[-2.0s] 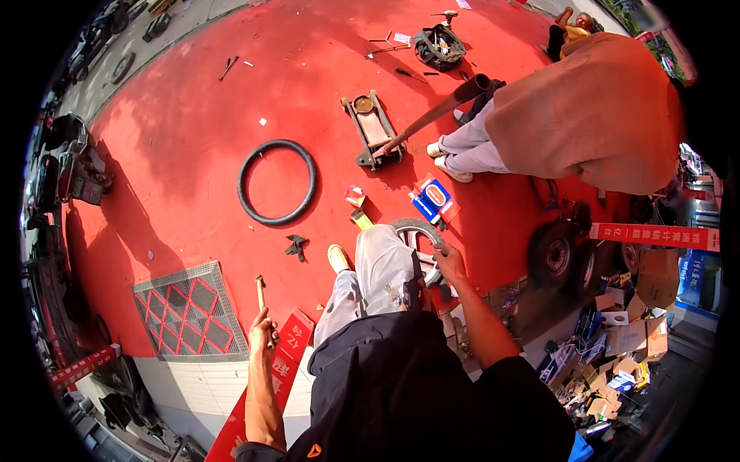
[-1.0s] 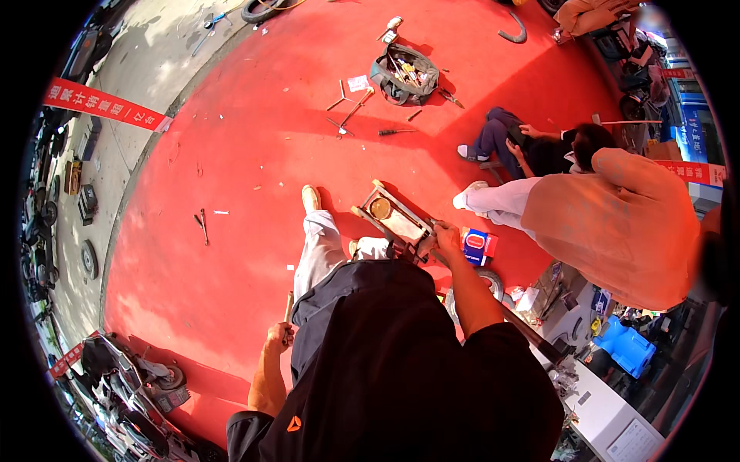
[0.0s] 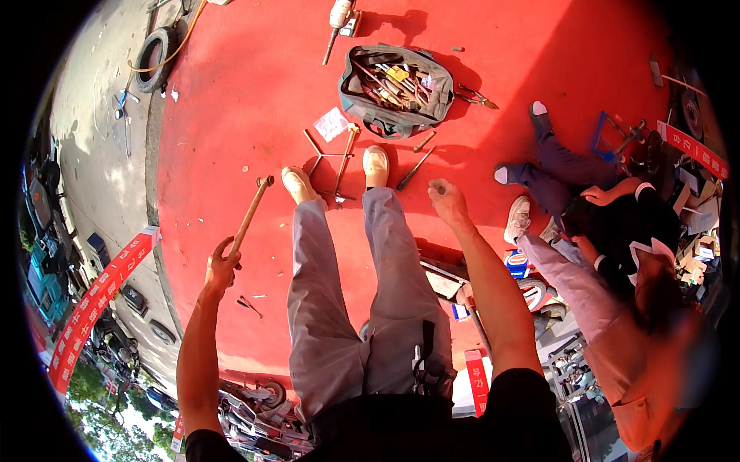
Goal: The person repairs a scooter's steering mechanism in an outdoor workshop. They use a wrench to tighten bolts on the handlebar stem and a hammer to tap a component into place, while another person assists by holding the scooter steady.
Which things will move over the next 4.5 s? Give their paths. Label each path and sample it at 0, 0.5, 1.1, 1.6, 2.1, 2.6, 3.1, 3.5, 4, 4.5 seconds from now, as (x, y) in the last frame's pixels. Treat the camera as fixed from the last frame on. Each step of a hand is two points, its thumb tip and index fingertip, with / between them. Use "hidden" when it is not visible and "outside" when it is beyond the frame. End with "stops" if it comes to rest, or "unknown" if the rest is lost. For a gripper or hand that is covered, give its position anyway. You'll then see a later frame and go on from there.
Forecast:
wooden-handled hammer: (247, 219) (270, 129) (270, 119) (273, 117) (273, 118) (270, 118) (272, 137) (302, 193) (226, 296) (196, 389)
large black-handled screwdriver: hidden hidden hidden hidden hidden hidden (369, 143) (301, 256) (247, 328) (226, 430)
left hand: (237, 251)/(234, 239) (252, 144)/(254, 136) (253, 128)/(255, 123) (255, 127)/(258, 122) (252, 132)/(256, 125) (250, 134)/(254, 126) (270, 165)/(273, 154) (304, 271)/(302, 249) (257, 345)/(248, 337) (228, 430)/(219, 429)
right hand: (428, 189)/(431, 183) (391, 128)/(389, 113) (383, 151)/(385, 142) (377, 141)/(382, 135) (361, 102)/(362, 93) (362, 104)/(365, 93) (359, 141)/(367, 131) (307, 248)/(307, 251) (247, 319)/(250, 313) (178, 351)/(182, 353)

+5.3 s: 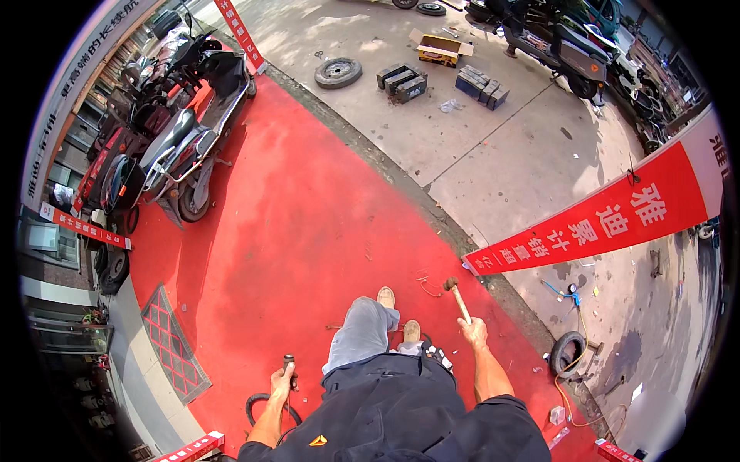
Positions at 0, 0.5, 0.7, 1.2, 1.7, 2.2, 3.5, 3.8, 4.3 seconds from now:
wooden-handled hammer: (461, 305) (459, 180) (454, 166) (407, 36) (403, 32) outside outside stops
large black-handled screwdriver: (289, 367) (296, 162) (300, 115) (316, 26) outside hidden outside outside outside
left hand: (292, 363)/(296, 373) (301, 164)/(298, 166) (302, 115)/(296, 118) (317, 76)/(313, 77) outside outside outside outside outside
right hand: (460, 319)/(466, 323) (451, 190)/(458, 199) (439, 170)/(446, 180) (405, 39)/(413, 44) (397, 31)/(400, 36) outside outside outside outside

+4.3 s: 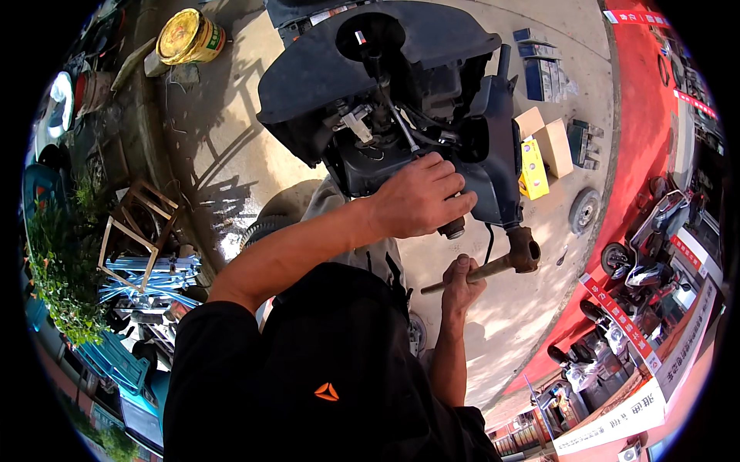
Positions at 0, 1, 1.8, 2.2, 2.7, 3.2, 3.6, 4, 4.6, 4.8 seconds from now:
wooden-handled hammer: (488, 269) (510, 272) (474, 263) (481, 276) (481, 271) (495, 211) (492, 229) (482, 236) (481, 227) (479, 220)
large black-handled screwdriver: (425, 167) (442, 153) (447, 168) (430, 154) (443, 180) (454, 216) (461, 245) (458, 251) (459, 243) (457, 240)
left hand: (453, 212)/(468, 200) (475, 161)/(463, 160) (469, 189)/(477, 182) (462, 161)/(448, 163) (472, 207)/(465, 203) (443, 291)/(472, 272) (392, 103)/(367, 74) (389, 84)/(361, 73) (390, 88)/(366, 76) (391, 87)/(368, 74)
right hand: (466, 254)/(454, 274) (479, 253)/(466, 268) (448, 251)/(449, 274) (455, 258)/(452, 282) (454, 256)/(450, 276) (463, 222)/(449, 215) (469, 235)/(468, 227) (460, 246)/(459, 239) (461, 239)/(460, 232) (458, 233)/(458, 226)

